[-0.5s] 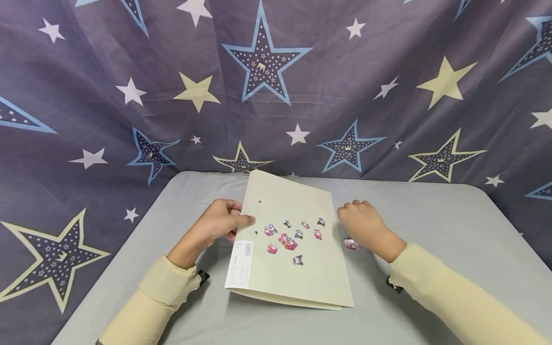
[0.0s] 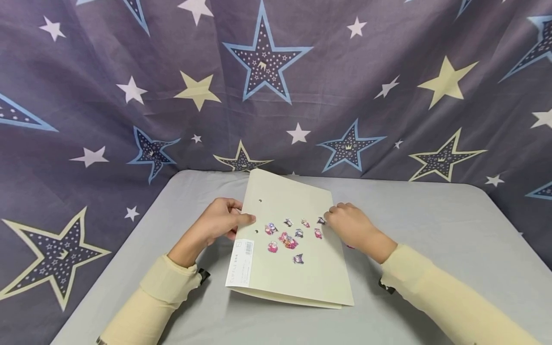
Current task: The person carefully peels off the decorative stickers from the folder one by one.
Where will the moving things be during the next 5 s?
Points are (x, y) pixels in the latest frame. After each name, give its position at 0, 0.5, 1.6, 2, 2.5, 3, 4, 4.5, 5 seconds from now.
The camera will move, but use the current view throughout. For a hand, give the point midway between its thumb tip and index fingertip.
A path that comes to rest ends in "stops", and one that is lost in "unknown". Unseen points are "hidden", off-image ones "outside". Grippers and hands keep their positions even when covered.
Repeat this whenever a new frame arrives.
dark purple cartoon sticker: (321, 220) (320, 221) (319, 220) (319, 219) (320, 219) (320, 218) (322, 216) (324, 216) (335, 210)
right hand: (321, 222) (319, 221) (318, 218) (318, 217) (318, 216) (320, 217) (323, 218) (324, 216) (337, 213)

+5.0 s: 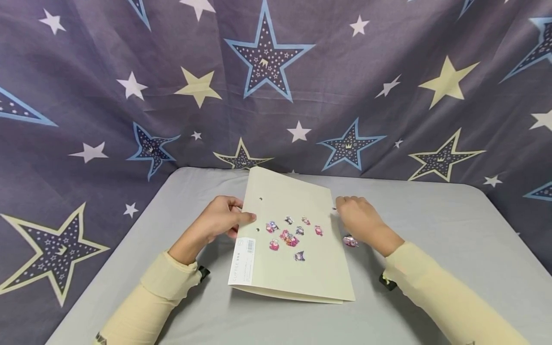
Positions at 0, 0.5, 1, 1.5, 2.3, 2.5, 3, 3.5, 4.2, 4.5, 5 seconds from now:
dark purple cartoon sticker: (335, 209) (348, 210) (350, 217) (349, 219) hidden hidden hidden hidden hidden hidden hidden
right hand: (337, 211) (349, 213) (350, 213) (345, 214) (322, 223) (319, 225) (315, 232) (315, 231) (314, 230) stops

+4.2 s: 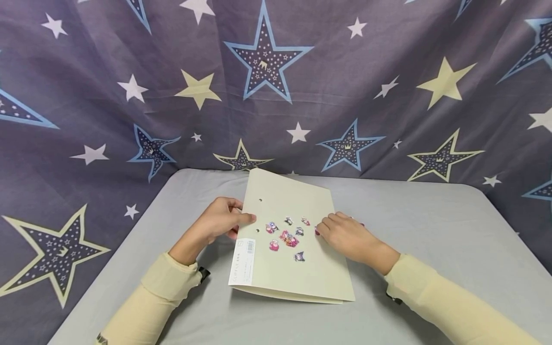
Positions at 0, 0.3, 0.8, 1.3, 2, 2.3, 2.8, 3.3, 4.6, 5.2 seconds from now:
pink cartoon sticker: (317, 232) (317, 231) (317, 229) (318, 227) (321, 227) (328, 226) (346, 223) (351, 221) hidden hidden
right hand: (314, 230) (315, 229) (314, 227) (316, 226) (321, 223) (330, 222) (349, 218) (354, 220) (328, 222) (309, 241)

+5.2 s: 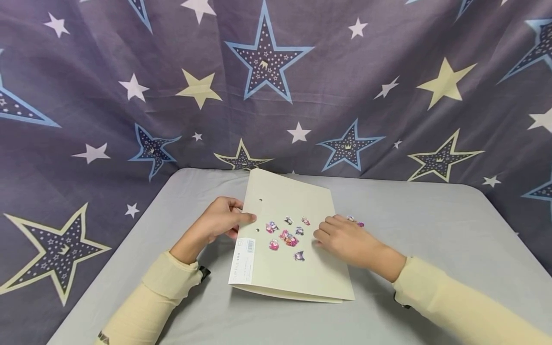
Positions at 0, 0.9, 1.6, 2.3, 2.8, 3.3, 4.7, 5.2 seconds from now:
purple and white cartoon sticker: (299, 256) (299, 256) (297, 258) (297, 258) (297, 257) (297, 254) (313, 238) (328, 220)
right hand: (309, 240) (298, 253) (294, 255) (295, 252) (296, 249) (295, 250) (310, 228) (325, 215)

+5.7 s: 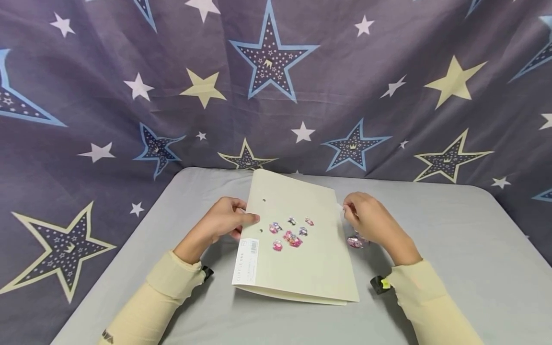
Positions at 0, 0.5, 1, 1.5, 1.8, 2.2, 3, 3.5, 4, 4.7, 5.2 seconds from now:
purple and white cartoon sticker: (342, 208) (355, 208) (362, 216) (360, 219) hidden hidden hidden hidden hidden hidden hidden
right hand: (339, 208) (356, 211) (358, 216) (352, 215) (341, 214) (325, 212) (307, 220) (304, 222) stops

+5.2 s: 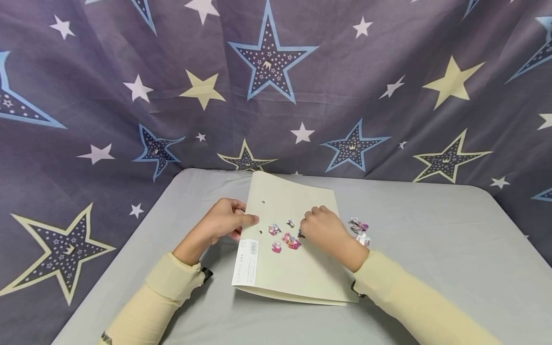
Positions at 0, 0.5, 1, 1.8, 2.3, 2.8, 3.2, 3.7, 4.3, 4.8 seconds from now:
small pink and white cartoon sticker: hidden hidden (305, 221) (308, 219) (309, 219) (310, 218) (316, 218) (335, 215) (352, 219) (352, 222)
right hand: (303, 225) (304, 222) (302, 219) (307, 217) (307, 217) (309, 217) (315, 215) (335, 213) (350, 217) (353, 220)

